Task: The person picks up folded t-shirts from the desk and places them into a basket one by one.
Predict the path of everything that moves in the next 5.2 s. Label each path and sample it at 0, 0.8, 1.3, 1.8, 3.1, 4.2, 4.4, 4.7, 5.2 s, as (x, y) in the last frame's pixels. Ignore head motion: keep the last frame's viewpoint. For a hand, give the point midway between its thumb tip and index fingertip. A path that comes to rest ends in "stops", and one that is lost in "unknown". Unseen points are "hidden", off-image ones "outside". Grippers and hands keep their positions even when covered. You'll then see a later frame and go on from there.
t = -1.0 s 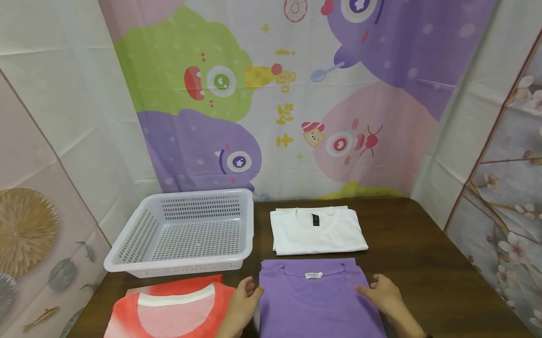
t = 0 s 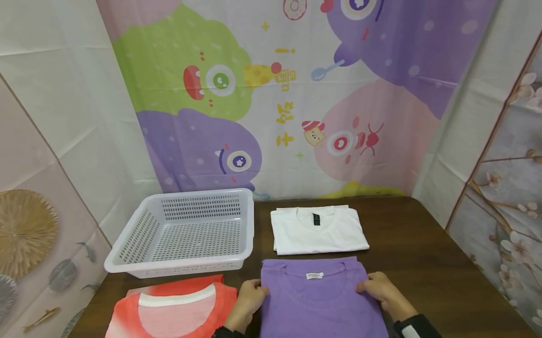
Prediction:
purple folded t-shirt: (318, 304) (319, 303) (319, 301) (319, 299) (315, 289) (297, 275) (289, 271) (277, 265) (260, 261)
left hand: (265, 280) (272, 273) (274, 268) (276, 269) (265, 263) (239, 249) (231, 246) (218, 241) (202, 240)
right hand: (352, 280) (346, 272) (346, 268) (345, 267) (347, 262) (332, 250) (327, 246) (316, 240) (300, 235)

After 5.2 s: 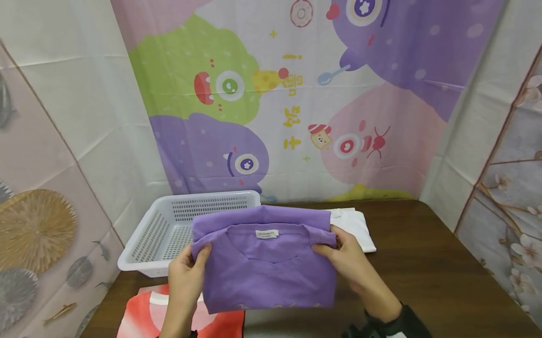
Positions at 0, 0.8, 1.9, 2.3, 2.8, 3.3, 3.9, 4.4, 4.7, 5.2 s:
purple folded t-shirt: (268, 260) (232, 250) (186, 229) (180, 223) (180, 216) (184, 217) (186, 229) (185, 234) stops
left hand: (211, 239) (175, 227) (129, 207) (123, 202) (125, 195) (133, 200) (139, 215) (140, 226) (139, 229) (140, 236)
right hand: (307, 235) (280, 226) (241, 207) (233, 202) (231, 196) (232, 198) (233, 214) (230, 221) (228, 223) (229, 226)

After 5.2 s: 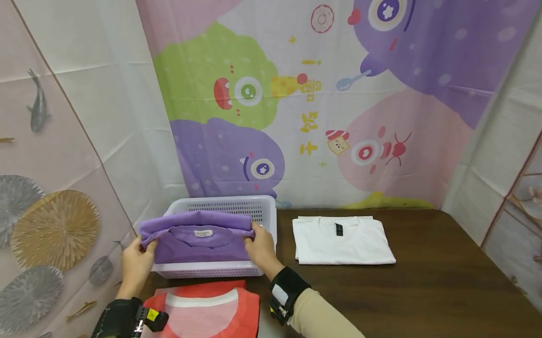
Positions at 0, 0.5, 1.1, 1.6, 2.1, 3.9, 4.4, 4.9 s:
purple folded t-shirt: (201, 241) (206, 244) (210, 242) (217, 240) stops
left hand: (158, 238) (164, 244) (169, 238) (170, 238) (174, 250) (197, 249) stops
right hand: (245, 231) (246, 238) (247, 233) (246, 238) (246, 250) (227, 252) (229, 256) (231, 253)

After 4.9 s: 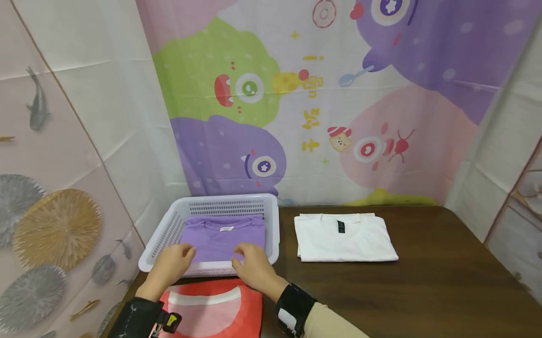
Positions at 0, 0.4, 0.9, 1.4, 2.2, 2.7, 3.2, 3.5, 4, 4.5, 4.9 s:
white folded t-shirt: (345, 238) (345, 238) (345, 238) (345, 238) (345, 238) (343, 238) (343, 238) (344, 243) (343, 255) (344, 274) (345, 283)
left hand: (198, 246) (228, 236) (271, 226) (310, 234) (295, 245) (296, 244) (299, 249) (300, 253) (296, 266) (293, 283) (292, 288)
right hand: (234, 252) (245, 248) (283, 234) (326, 231) (387, 251) (384, 247) (386, 253) (386, 259) (384, 272) (388, 295) (390, 299)

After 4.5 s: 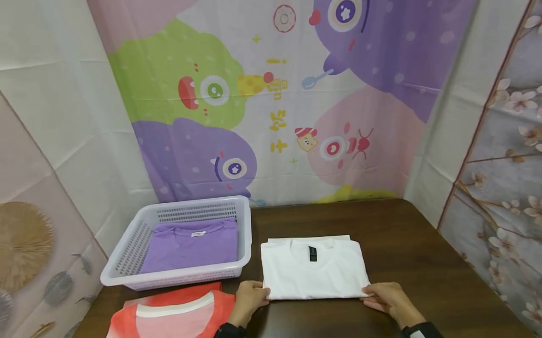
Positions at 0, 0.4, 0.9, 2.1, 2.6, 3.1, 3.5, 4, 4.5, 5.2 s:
white folded t-shirt: (314, 269) (315, 277) (315, 279) (315, 308) (316, 308) (315, 308) (315, 308) (313, 306) (311, 299) (306, 288)
left hand: (266, 282) (266, 287) (263, 271) (260, 308) (264, 288) (265, 286) (264, 284) (261, 280) (259, 279) (251, 273)
right hand: (356, 285) (357, 288) (356, 276) (360, 309) (352, 287) (349, 287) (349, 283) (350, 278) (351, 276) (348, 267)

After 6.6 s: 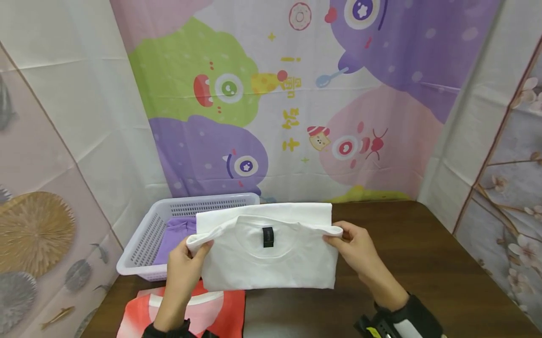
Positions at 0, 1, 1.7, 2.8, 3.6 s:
white folded t-shirt: (268, 248) (208, 223) (185, 220) (188, 236) (187, 240)
left hand: (211, 236) (150, 209) (126, 211) (137, 229) (137, 234)
right hand: (319, 231) (266, 210) (241, 207) (238, 221) (237, 228)

